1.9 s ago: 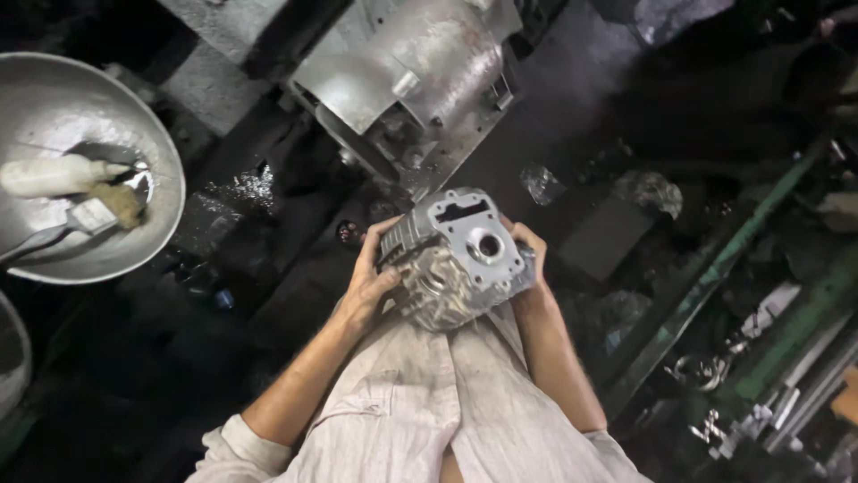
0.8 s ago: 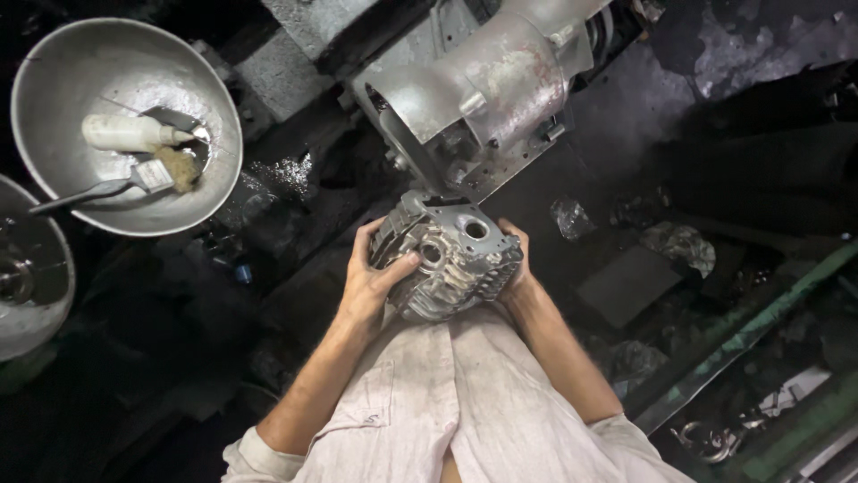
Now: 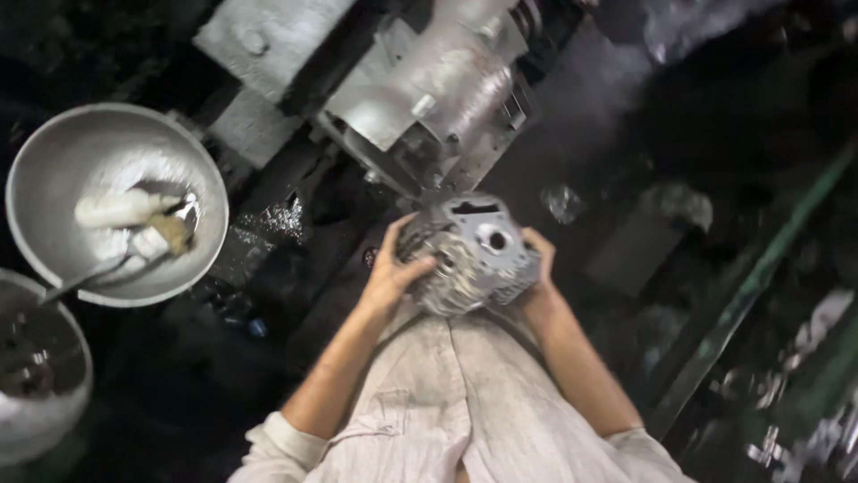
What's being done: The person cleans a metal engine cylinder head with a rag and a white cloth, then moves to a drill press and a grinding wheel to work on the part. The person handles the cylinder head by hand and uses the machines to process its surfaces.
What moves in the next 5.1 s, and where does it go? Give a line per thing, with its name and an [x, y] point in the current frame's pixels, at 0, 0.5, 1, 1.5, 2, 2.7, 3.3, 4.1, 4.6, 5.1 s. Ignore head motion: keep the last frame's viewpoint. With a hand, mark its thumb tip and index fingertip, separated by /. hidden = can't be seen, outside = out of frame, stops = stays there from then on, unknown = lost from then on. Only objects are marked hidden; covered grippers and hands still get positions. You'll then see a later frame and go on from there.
finned metal engine cylinder head: [466, 255] [485, 244] [481, 214] [459, 223] [475, 233] [520, 267] [399, 247] [397, 239] [375, 236] [399, 243]
left hand: [434, 266]/[416, 218] [429, 248]/[458, 223] [433, 210]/[474, 199] [415, 219]/[471, 218] [423, 231]/[473, 232] [441, 285]/[469, 245] [360, 268]/[369, 233] [365, 245]/[373, 225] [342, 242]/[350, 222] [367, 247]/[361, 222]
right hand: [518, 230]/[487, 224] [539, 252]/[541, 201] [523, 203]/[507, 154] [472, 187]/[467, 161] [503, 217]/[502, 171] [539, 335]/[599, 259] [424, 269]/[445, 203] [427, 233]/[443, 185] [409, 231]/[419, 187] [436, 241]/[447, 198]

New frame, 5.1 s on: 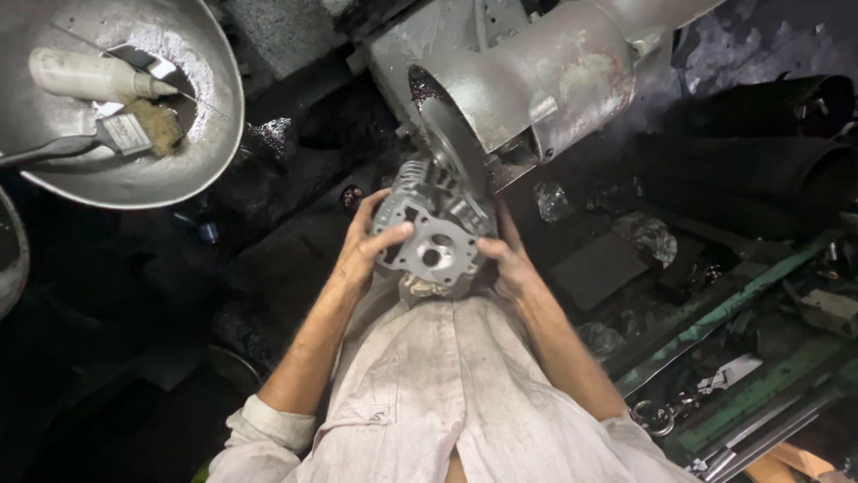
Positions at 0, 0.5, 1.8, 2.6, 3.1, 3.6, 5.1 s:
finned metal engine cylinder head: [432, 231] [400, 248] [371, 279] [387, 280] [428, 257] [471, 248] [433, 249]
left hand: [404, 231]/[394, 192] [349, 277]/[367, 210] [317, 223]/[368, 216] [292, 273]/[328, 240] [376, 299]/[365, 223] [450, 286]/[412, 209] [389, 289]/[371, 219]
right hand: [477, 246]/[490, 193] [421, 303]/[456, 208] [421, 239]/[392, 242] [432, 246]/[402, 234] [483, 211]/[437, 212] [521, 209]/[475, 211] [491, 195]/[453, 204]

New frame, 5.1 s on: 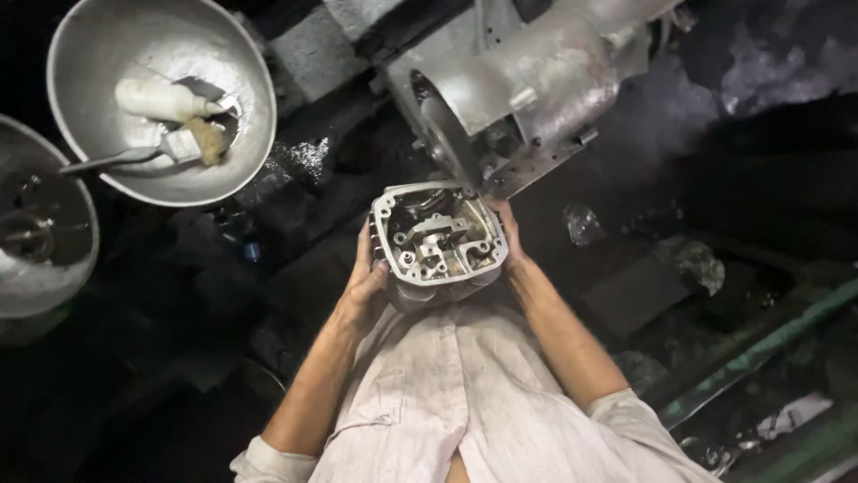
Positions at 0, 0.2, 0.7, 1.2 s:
finned metal engine cylinder head: [438, 244] [441, 238] [530, 250] [555, 284]
left hand: [388, 269]/[379, 213] [400, 259]/[375, 208] [493, 245]/[474, 201] [477, 238]/[524, 234]
right hand: [498, 197]/[463, 208] [502, 191]/[460, 199] [604, 229]/[556, 213] [674, 280]/[623, 251]

